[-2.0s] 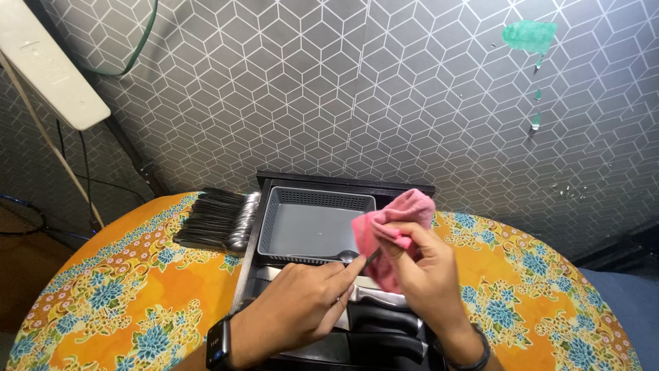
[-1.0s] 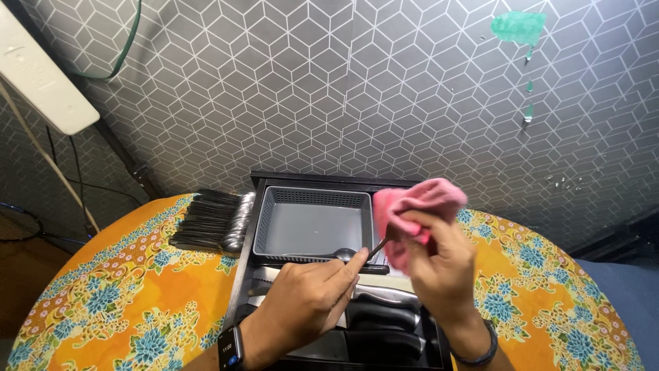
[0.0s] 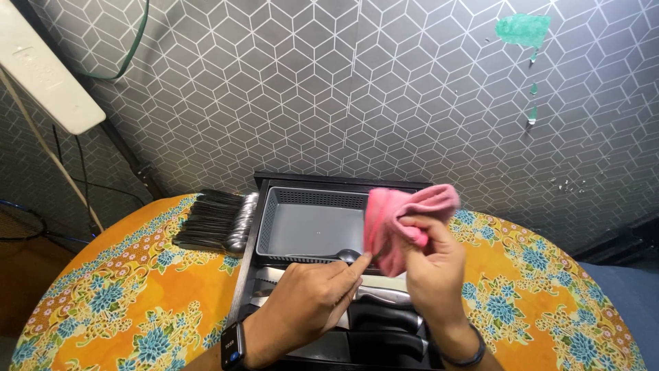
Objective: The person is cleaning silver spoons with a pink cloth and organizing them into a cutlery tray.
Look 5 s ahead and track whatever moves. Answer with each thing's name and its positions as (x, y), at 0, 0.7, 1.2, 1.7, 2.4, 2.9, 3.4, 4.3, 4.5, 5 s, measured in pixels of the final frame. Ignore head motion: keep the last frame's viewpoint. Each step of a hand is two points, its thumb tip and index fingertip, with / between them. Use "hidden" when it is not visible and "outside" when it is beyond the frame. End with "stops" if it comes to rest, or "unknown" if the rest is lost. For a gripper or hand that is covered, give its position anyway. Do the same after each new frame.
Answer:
pink cloth: (406, 223) (388, 236) (402, 228) (404, 228) (378, 247) (377, 245) (397, 233) (405, 230) (373, 246) (372, 245)
silver spoon: hidden hidden (375, 246) (376, 248) (415, 204) (422, 201) (371, 260) (374, 256) (419, 200) (415, 199)
left hand: (360, 289)/(370, 257) (359, 284)/(371, 253) (360, 275)/(367, 247) (361, 278)/(364, 247) (356, 281)/(357, 251) (358, 285)/(358, 258) (359, 283)/(363, 256) (357, 278)/(356, 268) stops
right hand: (402, 233)/(401, 223) (395, 247)/(385, 229) (400, 236)/(393, 217) (405, 236)/(399, 221) (373, 255)/(364, 239) (374, 257)/(365, 241) (396, 241)/(386, 230) (399, 238)/(393, 227) (373, 260)/(366, 246) (370, 259)/(364, 241)

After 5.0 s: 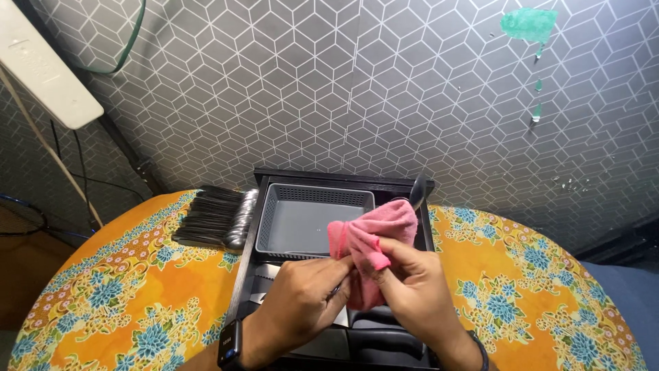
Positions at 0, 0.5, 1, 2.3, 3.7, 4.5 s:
pink cloth: (372, 244) (373, 241) (405, 243) (319, 309) (339, 277) (425, 213)
silver spoon: (416, 198) (415, 191) (362, 279) (305, 243) (322, 251) (334, 220)
left hand: (352, 283)/(355, 263) (353, 286)/(358, 266) (369, 302)/(356, 292) (304, 210)/(303, 220) (330, 247)/(326, 232) (322, 222)/(329, 216)
right hand: (370, 258)/(364, 240) (374, 256)/(365, 242) (424, 239)/(408, 211) (331, 325)/(322, 334) (350, 303)/(326, 296) (431, 201)/(427, 193)

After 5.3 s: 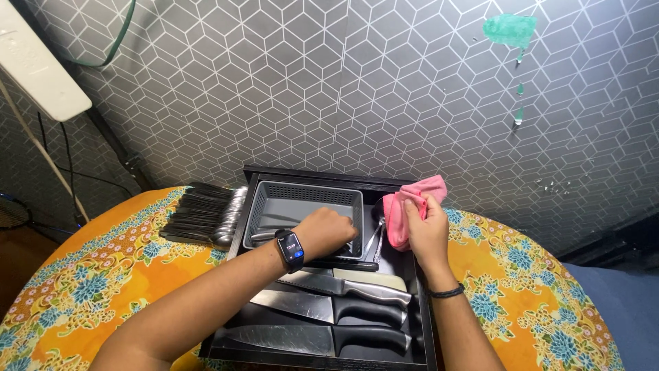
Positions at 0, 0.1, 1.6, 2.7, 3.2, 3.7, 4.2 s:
pink cloth: (409, 208) (410, 208) (316, 257) (338, 309) (367, 223) (351, 253) (381, 249)
silver spoon: (274, 235) (270, 237) hidden hidden (325, 253) hidden hidden
bunch of silver spoons: hidden hidden (289, 271) (326, 266) (298, 285) (310, 264) (322, 264)
left hand: (343, 236)/(340, 238) (342, 248)/(339, 241) (242, 236)/(288, 238) (309, 221)/(319, 213) (306, 216)/(310, 225) (351, 258)/(345, 244) (349, 255)/(348, 251)
right hand: (408, 201)/(406, 197) (407, 201)/(406, 195) (299, 300)/(303, 271) (321, 287)/(323, 292) (366, 243)/(356, 231) (348, 276)/(333, 255) (364, 252)/(355, 238)

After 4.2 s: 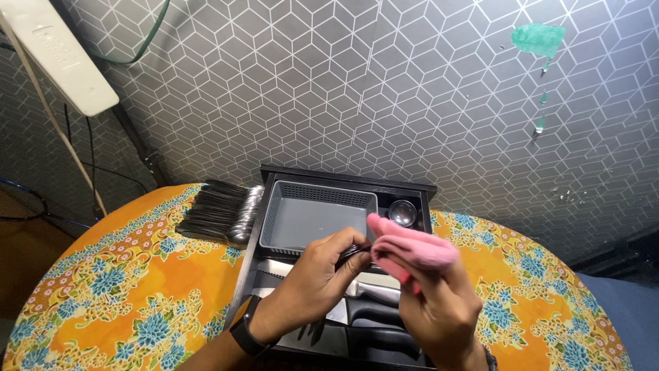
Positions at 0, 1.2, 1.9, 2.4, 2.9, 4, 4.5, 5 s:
pink cloth: (410, 251) (427, 246) (396, 250) (387, 246) (388, 245) (409, 245) (426, 234) (397, 228)
bunch of silver spoons: (345, 264) (355, 268) (355, 283) (350, 279) (350, 280) (364, 286) (375, 275) (372, 249)
left hand: (373, 256)/(370, 252) (358, 262)/(366, 264) (378, 279)/(358, 283) (373, 272)/(355, 277) (373, 270)/(357, 277) (382, 287)/(363, 294) (382, 282)/(360, 290) (371, 262)/(360, 245)
right hand: (391, 253)/(385, 240) (411, 252)/(414, 242) (390, 260)/(393, 246) (382, 260)/(382, 246) (384, 255)/(383, 243) (401, 251)/(402, 234) (416, 237)/(420, 221) (420, 234)/(413, 215)

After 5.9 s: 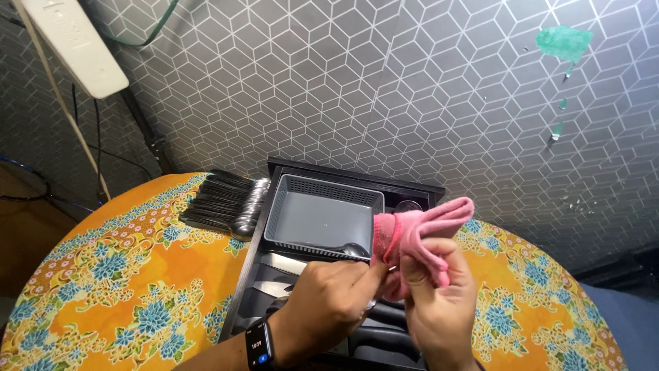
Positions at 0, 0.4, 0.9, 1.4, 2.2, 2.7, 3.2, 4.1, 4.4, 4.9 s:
pink cloth: (417, 239) (420, 243) (406, 311) (418, 247) (403, 242) (404, 244) (422, 324) (431, 243) (404, 244) (403, 244)
bunch of silver spoons: (375, 293) (377, 285) (357, 321) (373, 288) (363, 285) (371, 279) (376, 329) (385, 278) (357, 290) (358, 292)
left hand: (378, 284)/(383, 266) (380, 284)/(381, 271) (361, 331)/(341, 327) (374, 302)/(366, 291) (368, 296)/(363, 278) (381, 286)/(372, 279) (376, 344)/(351, 337) (382, 291)/(377, 284) (373, 294)/(381, 268) (374, 294)/(381, 267)
right hand: (411, 261)/(415, 250) (426, 254)/(423, 255) (419, 323)/(412, 332) (438, 249)/(434, 251) (402, 261)/(405, 258) (411, 250)/(408, 238) (428, 332)/(423, 334) (448, 240)/(435, 227) (396, 265)/(397, 253) (394, 264)/(393, 250)

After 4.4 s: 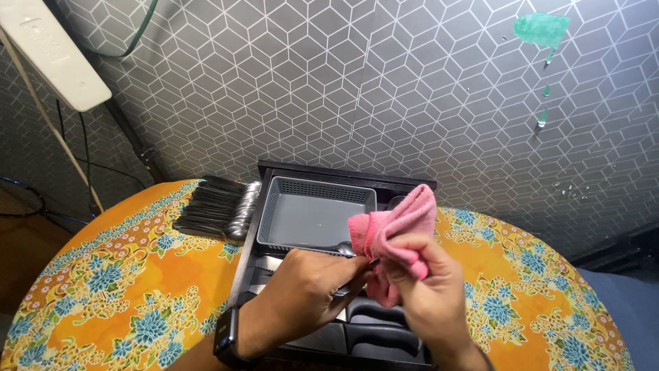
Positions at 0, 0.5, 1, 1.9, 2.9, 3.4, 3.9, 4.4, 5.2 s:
pink cloth: (394, 239) (392, 239) (397, 235) (387, 227) (442, 218) (441, 217) (438, 216) (436, 214) (410, 222)
bunch of silver spoons: (348, 286) (349, 288) (358, 280) (275, 279) (374, 257) (373, 255) stops
left hand: (363, 289)/(371, 264) (365, 290)/(371, 262) (361, 282)/(364, 263) (352, 271)/(360, 247) (371, 272)/(375, 249) (371, 269)/(374, 248) (372, 269)/(370, 248) (369, 266)/(365, 246) (361, 268)/(361, 249)
right hand: (387, 260)/(387, 249) (385, 260)/(383, 246) (396, 246)/(394, 242) (388, 240)/(385, 230) (432, 229)/(439, 219) (427, 228)/(432, 215) (422, 221)/(426, 209) (429, 228)/(423, 211) (398, 234)/(402, 220)

